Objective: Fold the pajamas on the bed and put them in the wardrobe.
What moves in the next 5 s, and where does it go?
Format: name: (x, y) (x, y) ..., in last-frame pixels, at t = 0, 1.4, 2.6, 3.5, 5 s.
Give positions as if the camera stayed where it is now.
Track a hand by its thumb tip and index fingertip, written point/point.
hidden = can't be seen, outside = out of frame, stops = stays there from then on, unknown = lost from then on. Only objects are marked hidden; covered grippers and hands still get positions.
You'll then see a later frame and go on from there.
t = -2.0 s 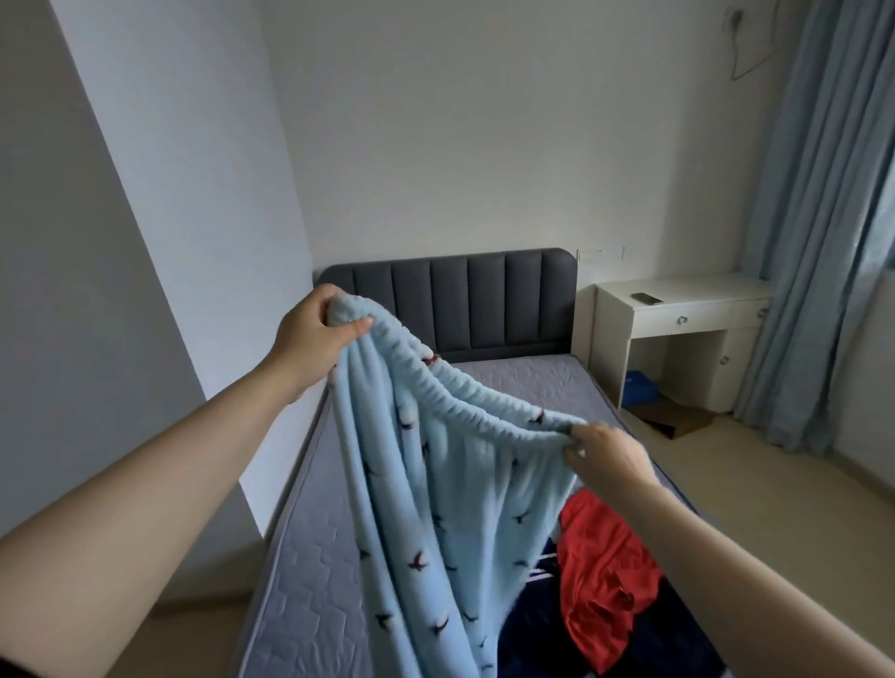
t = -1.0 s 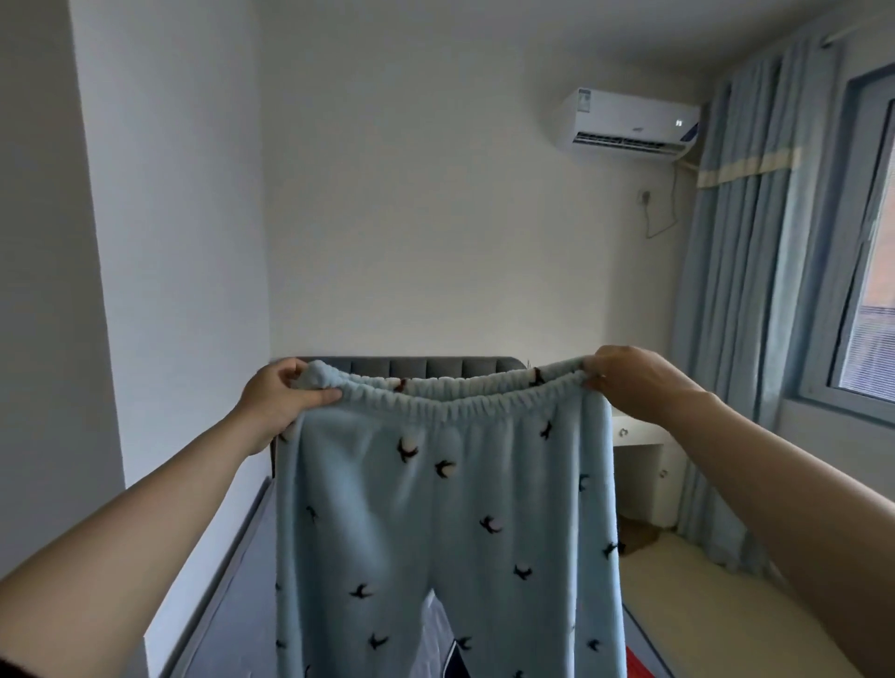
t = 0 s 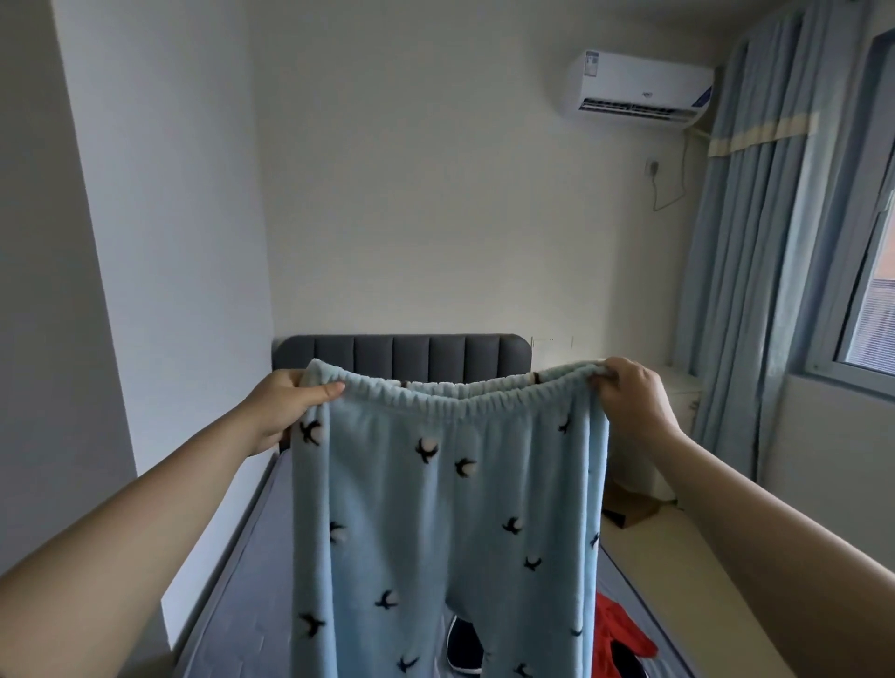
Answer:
light blue patterned pajama pants: (447, 538) (444, 577) (446, 571) (406, 591) (389, 582)
left hand: (344, 386)/(341, 393) (418, 414)/(436, 420) (385, 416)/(408, 401) (417, 452)/(406, 446) (355, 380)/(348, 382)
right hand: (602, 378)/(597, 381) (456, 439)/(446, 400) (482, 437)/(502, 409) (423, 430)/(429, 404) (483, 553)/(488, 547)

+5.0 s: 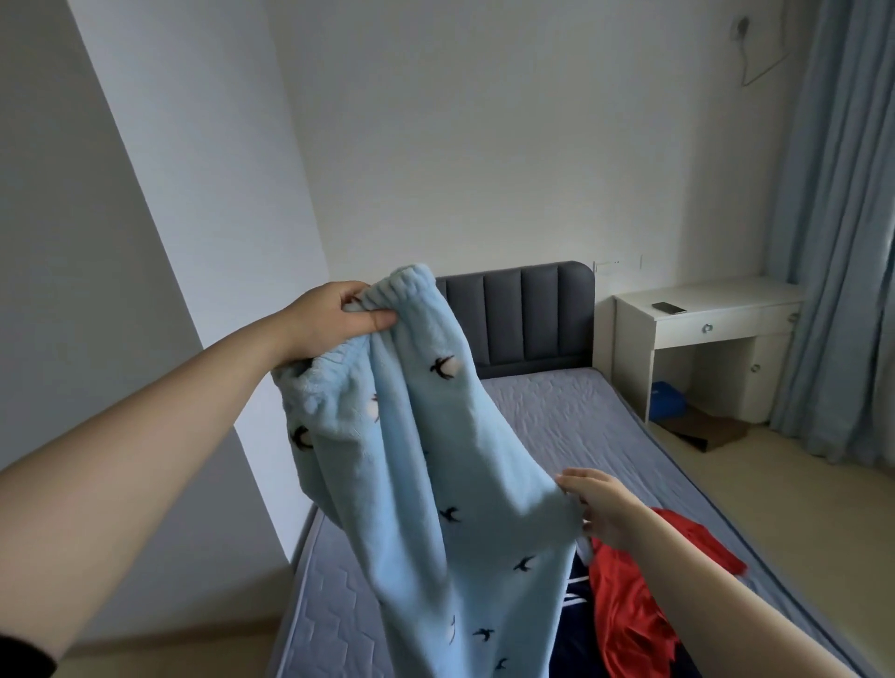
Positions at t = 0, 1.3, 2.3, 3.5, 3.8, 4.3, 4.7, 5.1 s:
light blue patterned pajama pants: (454, 510) (562, 467) (484, 579) outside outside outside outside outside
left hand: (395, 314)/(388, 318) (461, 294)/(456, 300) (405, 526)/(411, 518) outside outside outside outside outside
right hand: (551, 482)/(557, 476) (644, 403)/(651, 410) (593, 630)/(595, 641) outside outside outside outside outside

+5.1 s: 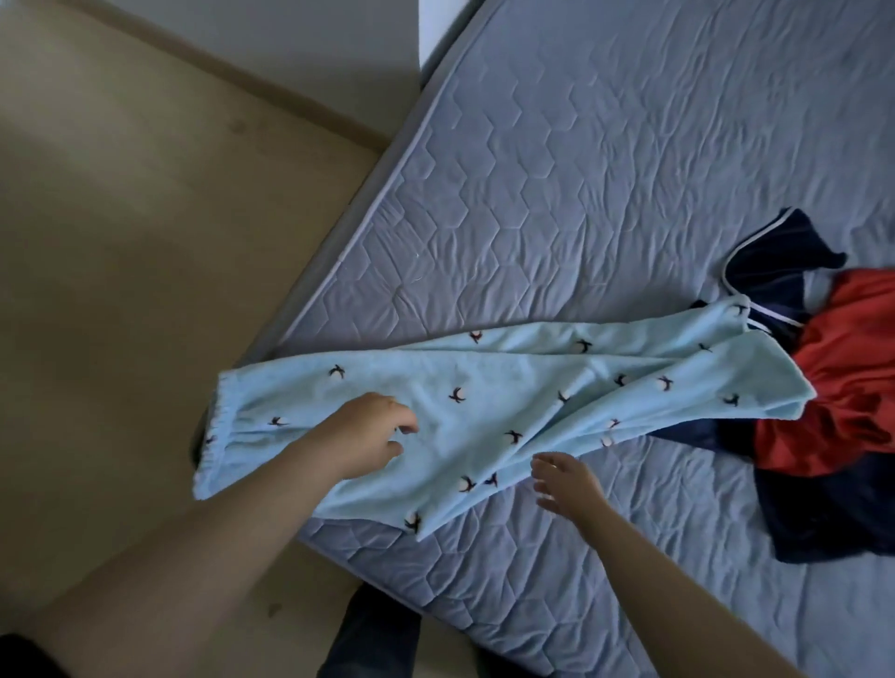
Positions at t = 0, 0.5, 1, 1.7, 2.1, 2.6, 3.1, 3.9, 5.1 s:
light blue patterned pajama pants: (496, 412) (496, 412) (524, 391) (552, 407) (579, 403) (585, 392) (577, 399) (588, 423) (669, 438)
left hand: (405, 438)/(420, 420) (570, 407)/(568, 397) (615, 374)/(609, 351) (632, 449)/(615, 439) (660, 383)/(657, 371) (688, 389)/(685, 376) (668, 403)/(655, 379) (677, 458)/(673, 452) (771, 350)/(767, 347)
right hand: (533, 464)/(529, 463) (660, 426)/(656, 443) (694, 372)/(711, 389) (742, 499)/(736, 498) (752, 373)/(772, 360) (744, 365)/(753, 369) (746, 367)/(765, 388) (779, 427)/(781, 437) (794, 458)/(810, 445)

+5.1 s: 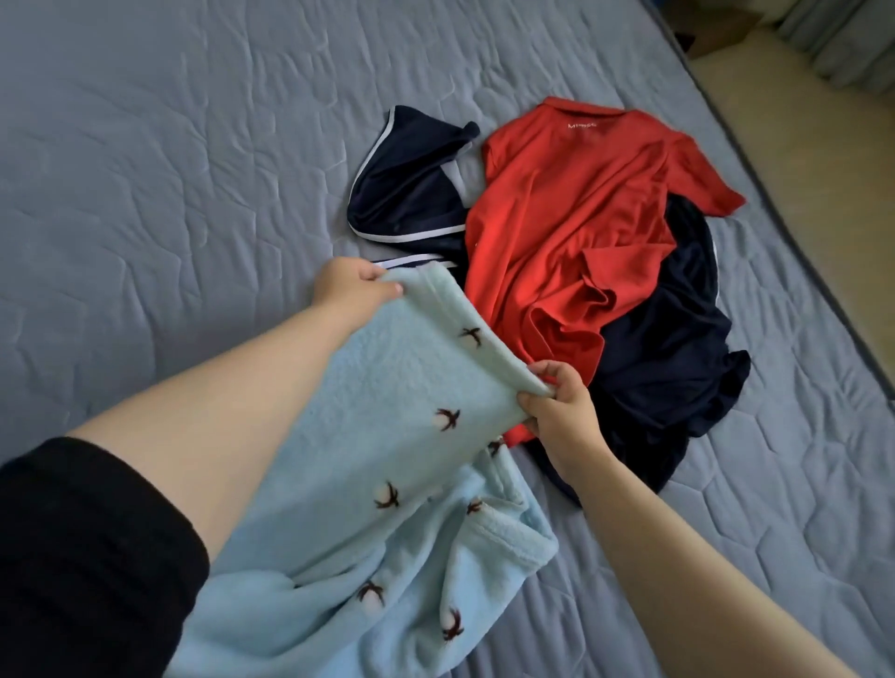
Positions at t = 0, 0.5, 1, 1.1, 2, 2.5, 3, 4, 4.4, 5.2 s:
light blue patterned pajama pants: (329, 517) (341, 497) (305, 521) (261, 540) (180, 607) (161, 620) outside outside outside outside
left hand: (403, 288)/(397, 288) (416, 262)/(398, 279) (407, 390)/(398, 385) (404, 456)/(397, 455) (369, 652)/(328, 636) (322, 504)/(276, 508) outside/(274, 672) outside outside outside/(56, 656)
right hand: (522, 400)/(524, 373) (520, 379)/(535, 369) (499, 460)/(519, 459) (466, 522)/(491, 518) (510, 584)/(558, 534) (550, 402)/(570, 417) (452, 580)/(451, 546) (316, 651)/(284, 663) outside (205, 578)/(216, 499)

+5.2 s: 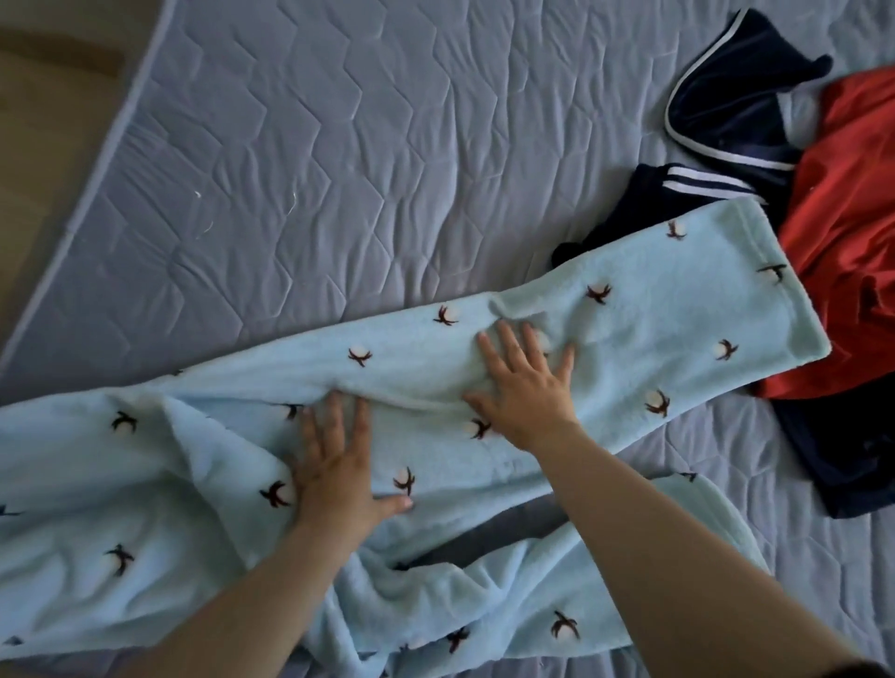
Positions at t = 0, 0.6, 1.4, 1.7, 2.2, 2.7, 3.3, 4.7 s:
light blue patterned pajama pants: (364, 461) (371, 442) (347, 437) (346, 448) (346, 470) (340, 481) (415, 423) (418, 476)
left hand: (418, 496)/(357, 389) (335, 330)/(316, 310) (355, 481)/(304, 366) (369, 537)/(339, 397) (374, 560)/(350, 546) (386, 569)/(345, 558) (571, 374)/(550, 317) (508, 601)/(514, 561)
right hand: (467, 385)/(485, 327) (457, 318)/(456, 281) (456, 376)/(481, 324) (470, 387)/(498, 330) (478, 519)/(472, 511) (506, 511)/(491, 502) (720, 262)/(750, 246) (789, 536)/(817, 582)

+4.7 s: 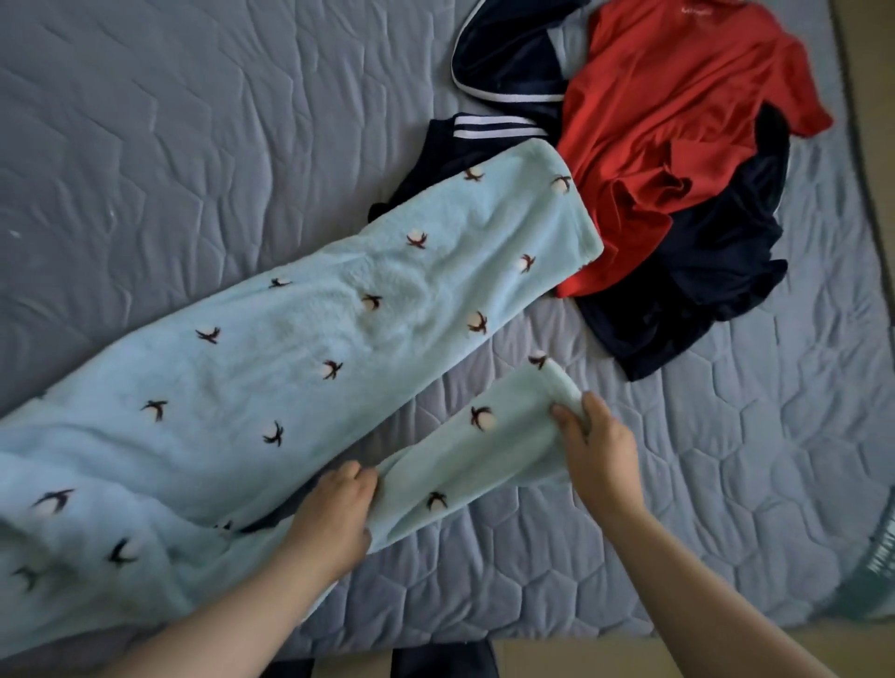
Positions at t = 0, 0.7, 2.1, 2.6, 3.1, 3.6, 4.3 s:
light blue patterned pajama pants: (252, 433) (199, 416) (148, 409) (210, 392) (272, 357) (304, 345) (386, 322)
left hand: (367, 514)/(372, 483) (258, 440)/(238, 410) (169, 420)/(153, 413) (342, 383)/(320, 350) (343, 376)/(333, 377) (421, 275)/(409, 247) (502, 225)/(463, 258)
right hand: (558, 405)/(574, 432) (447, 380)/(453, 373) (344, 349)/(353, 316) (482, 294)/(516, 268) (533, 188)/(549, 212) (542, 245)/(551, 262) (560, 289)/(567, 293)

